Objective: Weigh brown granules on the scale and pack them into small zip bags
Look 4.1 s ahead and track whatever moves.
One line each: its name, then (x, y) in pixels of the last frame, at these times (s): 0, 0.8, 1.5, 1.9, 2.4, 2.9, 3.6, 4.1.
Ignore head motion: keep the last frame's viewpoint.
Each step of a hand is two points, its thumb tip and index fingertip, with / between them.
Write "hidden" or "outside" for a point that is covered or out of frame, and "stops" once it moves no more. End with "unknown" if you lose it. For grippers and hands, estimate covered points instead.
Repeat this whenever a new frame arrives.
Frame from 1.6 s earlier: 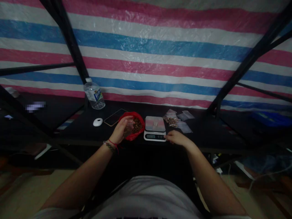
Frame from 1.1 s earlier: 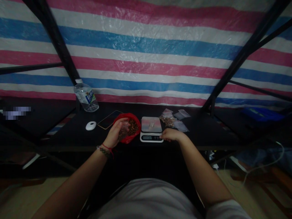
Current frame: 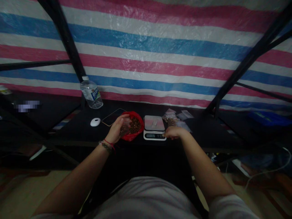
small clear plastic cup: (154, 123) hidden hidden hidden hidden (153, 123) (136, 126) (135, 125)
small clear zip bag: (126, 126) (119, 122) (122, 124) (121, 123) (122, 123) (121, 121) hidden hidden
left hand: (123, 118)/(128, 116) (115, 116)/(117, 113) (119, 119)/(120, 116) (118, 119)/(119, 115) (120, 119)/(121, 116) (126, 121)/(122, 114) (131, 131)/(130, 131) (129, 129)/(131, 130)
right hand: (162, 137)/(168, 138) (131, 131)/(128, 126) (131, 126)/(127, 127) (132, 125)/(129, 125) (131, 127)/(127, 125) (154, 124)/(152, 119) (139, 127)/(137, 128) (136, 130)/(133, 128)

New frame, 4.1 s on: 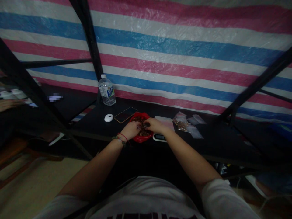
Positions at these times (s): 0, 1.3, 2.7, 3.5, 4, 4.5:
small clear plastic cup: (146, 125) (146, 121) (142, 121) (152, 121) (165, 122) (166, 123)
small clear zip bag: hidden (135, 120) (135, 120) (129, 117) (133, 120) (137, 121)
left hand: (140, 127)/(142, 128) (137, 121)/(139, 116) (138, 123)/(140, 118) (135, 115)/(133, 109) (138, 118)/(136, 112) (142, 122)/(140, 115)
right hand: (147, 129)/(143, 127) (143, 125)/(143, 118) (140, 127)/(138, 121) (150, 124)/(150, 119) (165, 123)/(166, 119) (166, 124)/(169, 119)

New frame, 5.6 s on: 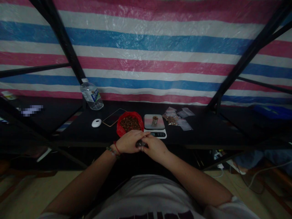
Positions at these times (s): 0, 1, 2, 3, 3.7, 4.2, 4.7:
small clear plastic cup: (155, 120) (155, 120) (155, 120) (149, 123) (148, 132) (149, 133) (154, 123)
small clear zip bag: (141, 145) (137, 144) (142, 143) (137, 130) (141, 135) (141, 135) (138, 132)
left hand: (141, 147)/(150, 134) (137, 143)/(145, 131) (148, 149)/(148, 137) (143, 134)/(141, 124) (146, 140)/(146, 130) (146, 140)/(146, 130) (142, 135)/(143, 127)
right hand: (141, 149)/(139, 142) (143, 146)/(137, 141) (144, 139)/(140, 141) (147, 127)/(146, 118) (146, 137)/(144, 130) (148, 135)/(143, 127) (154, 129)/(150, 119)

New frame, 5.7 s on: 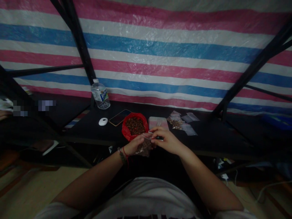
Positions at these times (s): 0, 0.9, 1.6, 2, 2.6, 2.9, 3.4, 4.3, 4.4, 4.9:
small clear zip bag: (145, 147) (155, 137) (153, 135) (153, 131) (152, 137) (152, 138) (154, 136) (152, 137) (152, 138) (152, 140)
left hand: (146, 139)/(154, 137) (154, 140)/(155, 135) (153, 139)/(154, 133) (153, 138)/(153, 131) (151, 136)/(151, 131) (148, 131)/(147, 131) (147, 130)/(147, 131) (149, 134)/(149, 134) (149, 134)/(149, 134) (150, 136)/(151, 136)
right hand: (152, 141)/(152, 142) (159, 128)/(158, 125) (153, 137)/(151, 132) (152, 139)/(150, 129) (154, 131)/(155, 132) (154, 132)/(156, 133) (155, 130)/(156, 131) (153, 133)/(154, 134) (153, 133)/(154, 134) (152, 136)/(151, 137)

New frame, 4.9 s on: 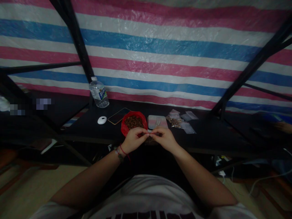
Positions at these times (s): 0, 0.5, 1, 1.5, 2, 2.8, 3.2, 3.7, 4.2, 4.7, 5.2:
small clear plastic cup: (158, 122) (158, 122) (158, 122) (158, 122) (158, 122) (158, 122) (158, 122) (152, 119) (142, 120) (139, 120) (133, 123)
small clear zip bag: (151, 139) (152, 137) (153, 134) (179, 116) (180, 114) (167, 108) stops
left hand: (149, 134)/(150, 135) (148, 134)/(147, 135) (146, 132)/(146, 133) (140, 128)/(143, 127) (135, 129)/(137, 128) (137, 130)/(139, 130) (137, 129)/(137, 128) (141, 125)/(142, 121) (139, 124)/(139, 122) (135, 128)/(132, 125) (134, 128)/(133, 126)
right hand: (151, 135)/(150, 136) (153, 133)/(155, 134) (151, 138)/(151, 131) (179, 117)/(181, 116) (183, 118)/(186, 113) (176, 125)/(175, 122) (164, 123)/(165, 116) (149, 122)/(149, 116) (142, 118)/(141, 118) (141, 121)/(139, 119) (136, 123)/(133, 122)

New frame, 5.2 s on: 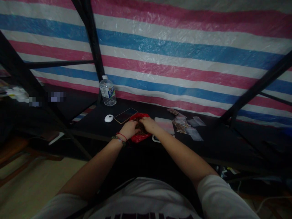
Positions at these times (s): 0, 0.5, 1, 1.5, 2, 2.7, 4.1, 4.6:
left hand: (139, 129)/(139, 126) (139, 127)/(140, 124) (141, 123)/(141, 119) (139, 120)/(139, 120) (141, 133)/(139, 130) (140, 126)/(143, 123) (143, 125)/(143, 120) (143, 125)/(143, 120)
right hand: (142, 124)/(139, 123) (143, 128)/(138, 125) (140, 127)/(137, 122) (143, 128)/(141, 121) (148, 128)/(142, 126) (144, 129)/(140, 125) (142, 127)/(140, 122) (141, 127)/(140, 120)

